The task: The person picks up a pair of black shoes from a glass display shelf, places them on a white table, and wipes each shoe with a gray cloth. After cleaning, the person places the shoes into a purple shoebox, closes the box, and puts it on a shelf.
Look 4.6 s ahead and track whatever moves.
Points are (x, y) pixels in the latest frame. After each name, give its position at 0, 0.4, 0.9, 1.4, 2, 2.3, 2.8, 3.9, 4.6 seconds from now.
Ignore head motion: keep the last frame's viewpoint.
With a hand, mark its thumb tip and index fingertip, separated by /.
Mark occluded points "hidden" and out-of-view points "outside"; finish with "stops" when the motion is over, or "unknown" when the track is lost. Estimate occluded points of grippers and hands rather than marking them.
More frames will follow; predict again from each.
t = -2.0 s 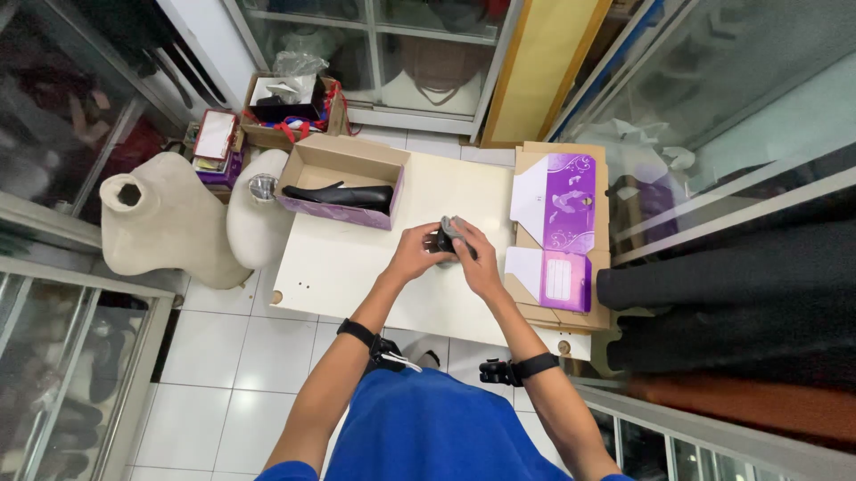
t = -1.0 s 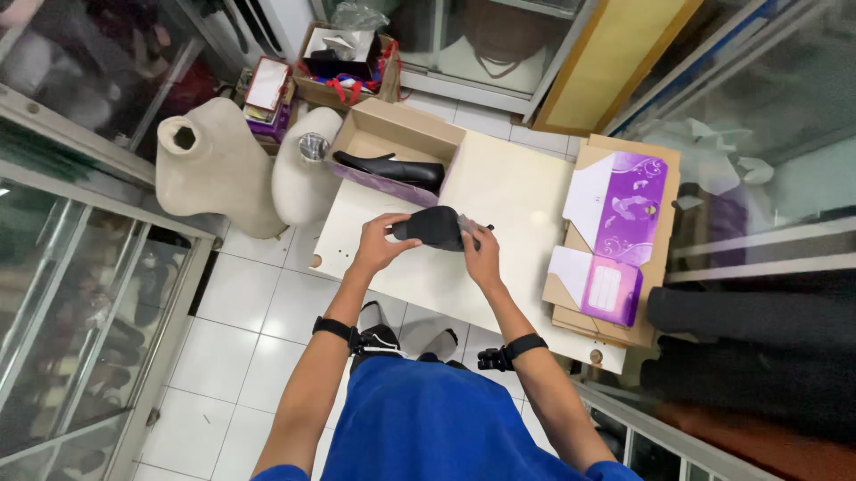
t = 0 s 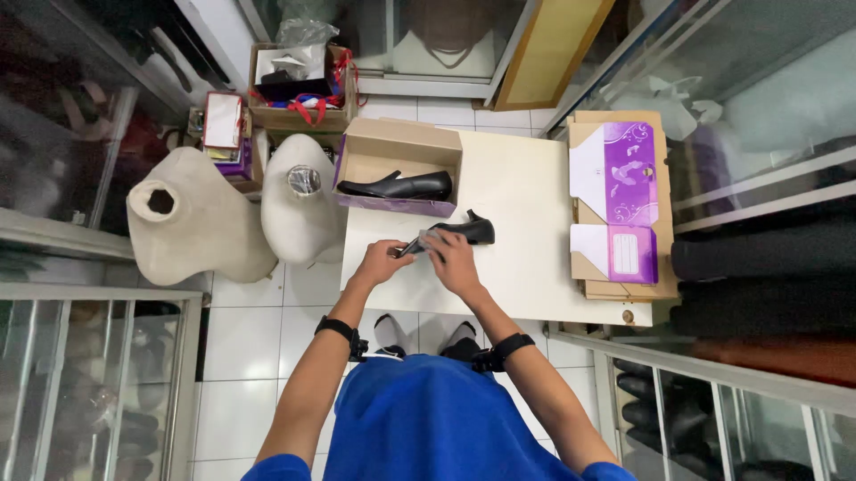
black high-heeled shoe: (448, 237) (437, 237) (436, 252) (444, 215) (440, 184) (445, 182) (454, 161) (416, 163) (411, 146)
gray cloth: (433, 240) (507, 251) (499, 254) (492, 256) stops
left hand: (415, 258)/(410, 248) (402, 259)/(398, 246) (396, 246)/(392, 253) (387, 196)/(392, 220) (391, 184)/(390, 189) (409, 191)/(402, 194) (436, 219)/(422, 169) (376, 144)/(359, 137) (382, 164)/(366, 138)
right hand: (429, 252)/(423, 235) (500, 252)/(509, 241) (473, 257)/(478, 233) (488, 222)/(499, 199) (465, 178)/(493, 165) (470, 172)/(494, 164) (440, 184)/(474, 155) (448, 161)/(465, 144) (442, 151)/(457, 139)

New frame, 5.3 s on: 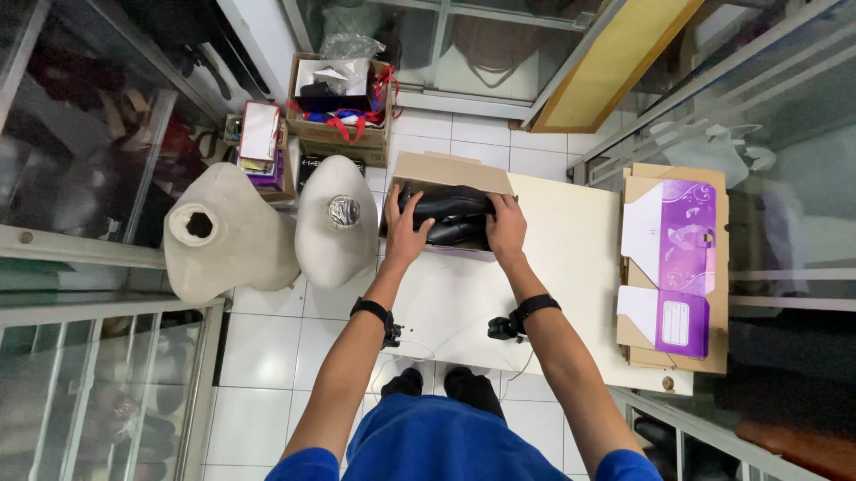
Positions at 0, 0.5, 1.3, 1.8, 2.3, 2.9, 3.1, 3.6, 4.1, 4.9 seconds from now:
black high-heeled shoe: (449, 203) (442, 208) (448, 223) (445, 232) (449, 239) (449, 260) (453, 258) stops
black high-heeled shoe: (455, 232) (451, 241) (454, 257) (452, 269) (453, 279) (455, 295) stops
purple shoebox: (449, 214) (449, 214) (449, 214) (449, 214) (449, 214) (449, 214) (449, 214) (454, 280) (455, 273) (459, 288)
left hand: (432, 219)/(420, 192) (436, 243)/(436, 228) (438, 260)/(441, 250) (444, 278)/(447, 261) (447, 291)/(450, 272) (449, 301)/(447, 261) (449, 293)/(447, 260) (398, 255)/(396, 235) (394, 254)/(394, 239) (414, 299)/(398, 257)
right hand: (489, 213)/(489, 191) (484, 225)/(485, 202) (489, 236)/(497, 219) (480, 246)/(489, 224) (486, 252)/(497, 231) (480, 282)/(486, 258) (480, 283)/(488, 256) (515, 270)/(516, 255) (508, 268)/(522, 252) (489, 319)/(517, 284)

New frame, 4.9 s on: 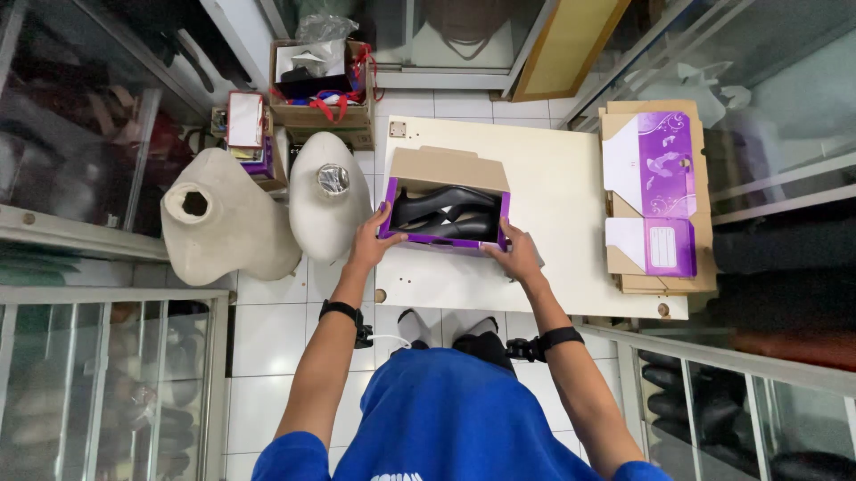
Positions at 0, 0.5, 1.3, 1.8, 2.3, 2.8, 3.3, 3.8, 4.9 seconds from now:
left hand: (408, 238)/(389, 200) (399, 225)/(385, 199) (398, 222)/(384, 195) (398, 220)/(389, 206) (377, 211)/(380, 198) (398, 215)/(383, 201) (403, 222)/(379, 203) (428, 240)/(431, 219) (431, 239)/(429, 232)
right hand: (480, 249)/(504, 216) (479, 237)/(508, 190) (509, 197)/(511, 177) (489, 228)/(500, 220) (463, 252)/(472, 228) (468, 248)/(470, 226) (470, 251)/(469, 232) (468, 246)/(467, 233) (462, 243)/(459, 233)

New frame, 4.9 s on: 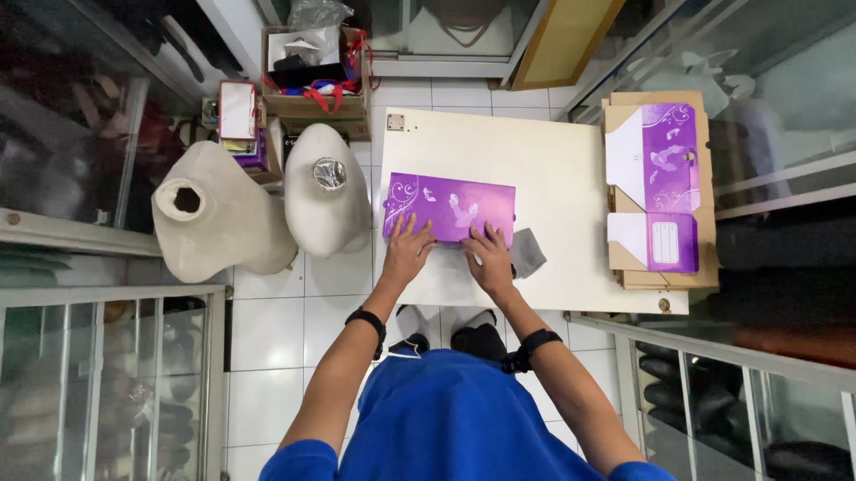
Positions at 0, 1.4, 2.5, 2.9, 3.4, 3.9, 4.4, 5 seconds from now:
purple shoebox: (449, 212) (455, 214) (525, 195) (715, 285) (847, 459) outside outside outside
left hand: (435, 243)/(433, 235) (416, 221)/(381, 201) (462, 204)/(442, 160) (656, 267)/(647, 203) (810, 420)/(799, 359) outside outside outside
right hand: (467, 246)/(464, 237) (482, 231)/(526, 215) (586, 223)/(590, 199) (788, 347)/(768, 314) outside outside outside outside

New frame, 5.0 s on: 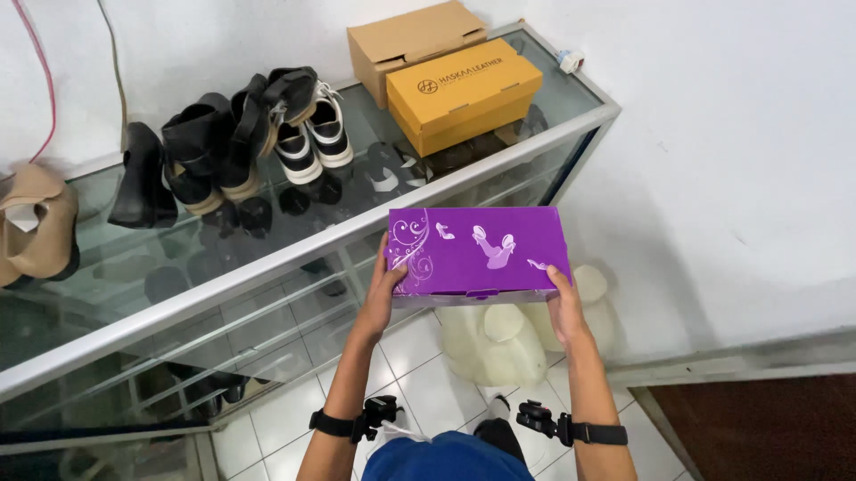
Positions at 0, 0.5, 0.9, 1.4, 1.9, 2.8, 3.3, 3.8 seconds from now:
purple shoebox: (477, 255) (480, 160) (490, 112) (499, 123) (509, 117) (488, 87) (502, 82) (499, 89)
left hand: (403, 268)/(386, 232) (422, 196)/(397, 163) (430, 142)/(404, 118) (469, 164)/(427, 115) (475, 163)/(438, 107) (454, 123)/(418, 84) (459, 113)/(436, 76) (458, 129)/(437, 98)
right hand: (554, 268)/(546, 252) (543, 176)/(538, 161) (551, 116)/(547, 120) (529, 147)/(537, 128) (535, 137)/(579, 101) (512, 118)/(545, 68) (526, 113)/(565, 75) (537, 110)/(565, 77)

